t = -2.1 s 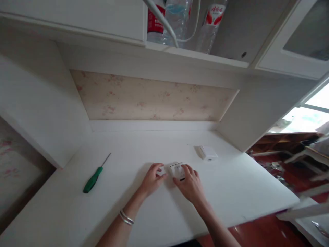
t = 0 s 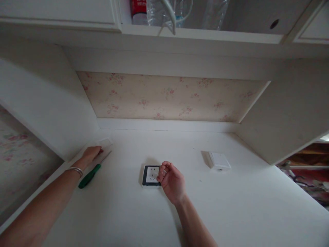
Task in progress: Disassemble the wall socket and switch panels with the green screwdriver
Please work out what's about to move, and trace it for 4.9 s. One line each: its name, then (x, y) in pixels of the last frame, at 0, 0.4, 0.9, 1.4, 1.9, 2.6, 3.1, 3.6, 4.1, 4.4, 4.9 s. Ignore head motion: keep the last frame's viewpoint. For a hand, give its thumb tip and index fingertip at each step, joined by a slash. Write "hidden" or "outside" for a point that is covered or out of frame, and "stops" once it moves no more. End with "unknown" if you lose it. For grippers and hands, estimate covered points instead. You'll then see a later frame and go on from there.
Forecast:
green-handled screwdriver: (93, 173) (95, 169) (125, 175) (177, 171) (160, 161) (159, 161) (156, 163) (155, 175) (156, 178) (163, 182) (156, 173)
left hand: (104, 145)/(103, 152) (104, 165)/(97, 167) (126, 171)/(129, 177) (146, 176)/(145, 166) (149, 185)/(147, 165) stops
right hand: (170, 164)/(165, 164) (169, 164)/(166, 169) (132, 205)/(130, 190) (180, 165)/(179, 161) (170, 146)/(162, 152) (166, 147)/(159, 152) (161, 149)/(155, 155) (161, 168)/(153, 174) (165, 171)/(156, 176) (174, 178)/(164, 181) (163, 164)/(156, 171)

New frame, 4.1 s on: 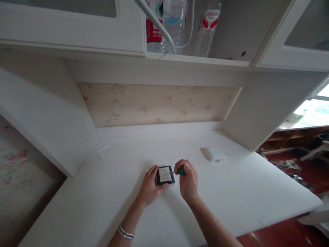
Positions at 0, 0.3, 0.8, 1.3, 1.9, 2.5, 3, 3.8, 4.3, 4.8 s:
green-handled screwdriver: (180, 171) (186, 173) (179, 167) (175, 159) (175, 159) (175, 158) (175, 158) stops
right hand: (185, 164)/(179, 169) (194, 168)/(186, 172) (182, 158)/(177, 165) (168, 143)/(171, 149) (167, 147)/(172, 153) (171, 144)/(173, 150) (170, 148)/(175, 150) (169, 149)/(170, 145) (170, 152)/(169, 147) (176, 156)/(174, 152)

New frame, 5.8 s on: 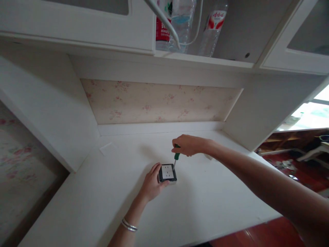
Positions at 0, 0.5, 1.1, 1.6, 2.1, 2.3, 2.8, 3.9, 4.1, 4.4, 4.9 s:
right hand: (174, 152)/(176, 152) (173, 151)/(173, 150) (177, 152)/(173, 152) (176, 153)/(173, 152) (175, 154)/(170, 153) (174, 156)/(170, 151) (173, 153)/(171, 149) (174, 153)/(168, 147) (174, 152)/(172, 150) stops

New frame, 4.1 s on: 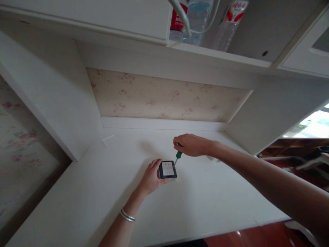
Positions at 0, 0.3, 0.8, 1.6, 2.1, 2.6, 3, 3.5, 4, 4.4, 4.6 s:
green-handled screwdriver: (179, 154) (179, 154) (178, 151) (179, 154) (179, 155) (171, 156) (167, 157) (167, 158) (166, 156) (166, 157) (163, 156)
right hand: (178, 149)/(176, 147) (177, 149)/(175, 147) (178, 151)/(175, 147) (178, 152)/(175, 149) (179, 151)/(178, 148) (172, 149)/(171, 152) (168, 151)/(168, 153) (168, 150)/(168, 153) (170, 154)/(165, 153) (164, 151)/(164, 152) (163, 158)/(158, 154)

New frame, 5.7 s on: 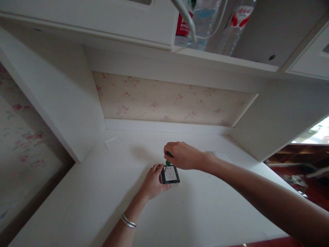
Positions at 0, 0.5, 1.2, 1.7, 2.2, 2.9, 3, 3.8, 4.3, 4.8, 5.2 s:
right hand: (167, 155)/(168, 156) (173, 159)/(165, 156) (168, 159)/(168, 155) (168, 158)/(168, 157) (164, 155)/(165, 157) (164, 154)/(166, 152) (165, 155)/(165, 155) (168, 159)/(163, 158) (167, 157)/(165, 156) (164, 157)/(163, 157) (161, 154)/(164, 154)

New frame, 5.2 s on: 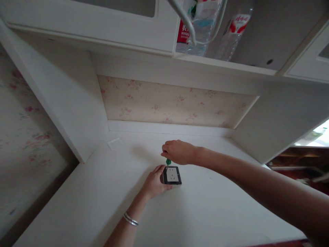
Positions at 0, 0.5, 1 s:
right hand: (163, 155)/(166, 155) (173, 162)/(164, 161) (168, 159)/(165, 156)

